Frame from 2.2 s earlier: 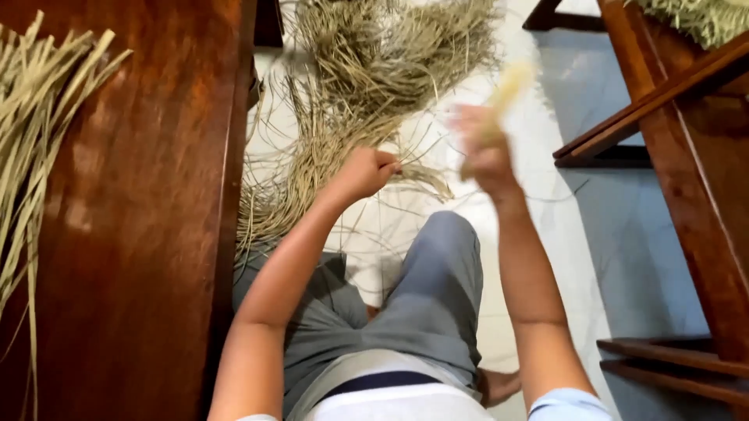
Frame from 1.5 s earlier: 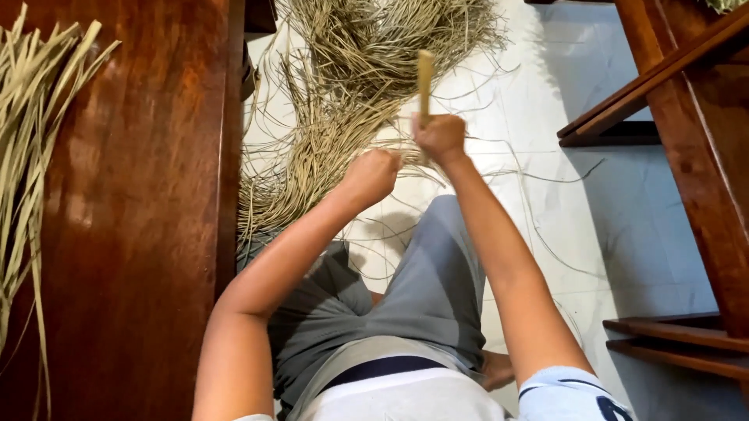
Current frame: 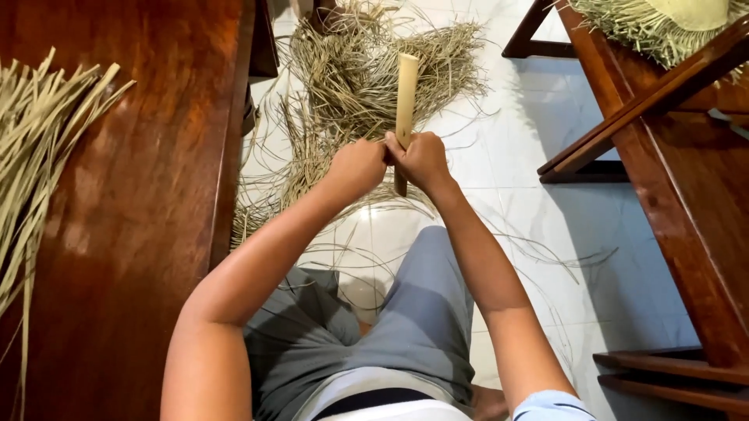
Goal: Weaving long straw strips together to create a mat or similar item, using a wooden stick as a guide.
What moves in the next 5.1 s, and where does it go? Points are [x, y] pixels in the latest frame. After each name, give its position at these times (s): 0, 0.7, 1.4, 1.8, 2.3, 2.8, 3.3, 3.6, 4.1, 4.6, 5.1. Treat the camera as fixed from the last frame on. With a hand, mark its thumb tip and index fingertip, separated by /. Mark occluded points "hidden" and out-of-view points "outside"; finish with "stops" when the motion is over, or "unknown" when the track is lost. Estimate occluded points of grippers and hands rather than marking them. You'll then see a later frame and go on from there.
flat wooden stick: [404, 125] [539, 212] [408, 138] [409, 135] [542, 201] [461, 133] [404, 139] [397, 141] [529, 184] [521, 131] [401, 111]
small bunch of long straw strips: [387, 150] [385, 173] [392, 162] [391, 172] [377, 174] [391, 163] [387, 167] [387, 172] [391, 176] [364, 134] [381, 144]
left hand: [382, 163]/[376, 171] [244, 128]/[245, 134] [384, 175]/[383, 174] [385, 180]/[377, 187] [221, 141]/[221, 148] [368, 170]/[362, 169] [379, 176]/[372, 179] [382, 182]/[375, 188] [271, 161]/[269, 169] [329, 128]/[341, 136] [380, 150]/[374, 149]
right hand: [383, 139]/[403, 159] [527, 213]/[528, 228] [390, 147]/[405, 173] [395, 145]/[413, 165] [529, 207]/[532, 222] [439, 146]/[432, 141] [377, 148]/[395, 180] [384, 149]/[402, 175] [521, 187]/[523, 204] [503, 141]/[504, 136] [380, 124]/[390, 154]

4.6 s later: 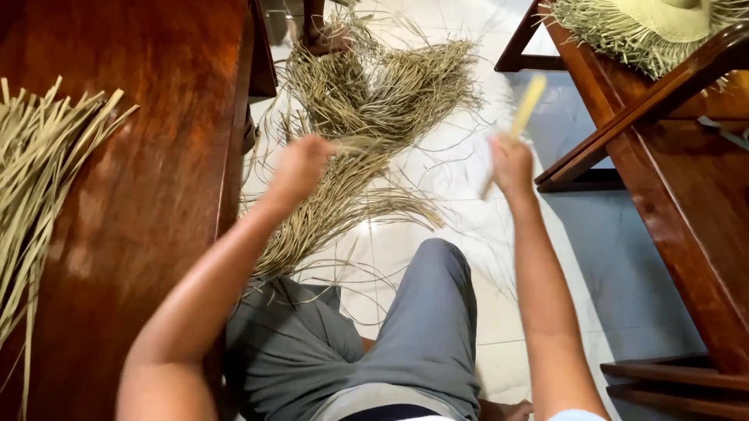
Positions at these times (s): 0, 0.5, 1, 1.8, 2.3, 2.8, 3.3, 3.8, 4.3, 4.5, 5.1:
flat wooden stick: [511, 138] [392, 125] [441, 131] [448, 137] [402, 145] [537, 195] [447, 131] [395, 142] [405, 140] [444, 137] [529, 123]
small bunch of long straw strips: [357, 147] [374, 157] [388, 176] [402, 181] [387, 176] [394, 183] [391, 150] [382, 173] [394, 180] [407, 188] [445, 138]
left hand: [321, 144]/[334, 151] [372, 163]/[367, 162] [338, 204]/[332, 213] [384, 184]/[384, 179] [384, 191]/[378, 196] [260, 172]/[268, 173] [372, 158]/[369, 159] [385, 182]/[383, 187] [387, 192]/[388, 208] [382, 209]/[385, 232] [269, 107]/[278, 121]
right hand: [494, 149]/[495, 144] [371, 138]/[383, 167] [425, 144]/[434, 163] [423, 156]/[423, 151] [383, 159]/[405, 180] [529, 208]/[532, 212] [426, 141]/[419, 135] [379, 157]/[403, 176] [390, 150]/[411, 172] [430, 144]/[443, 163] [510, 131]/[521, 151]

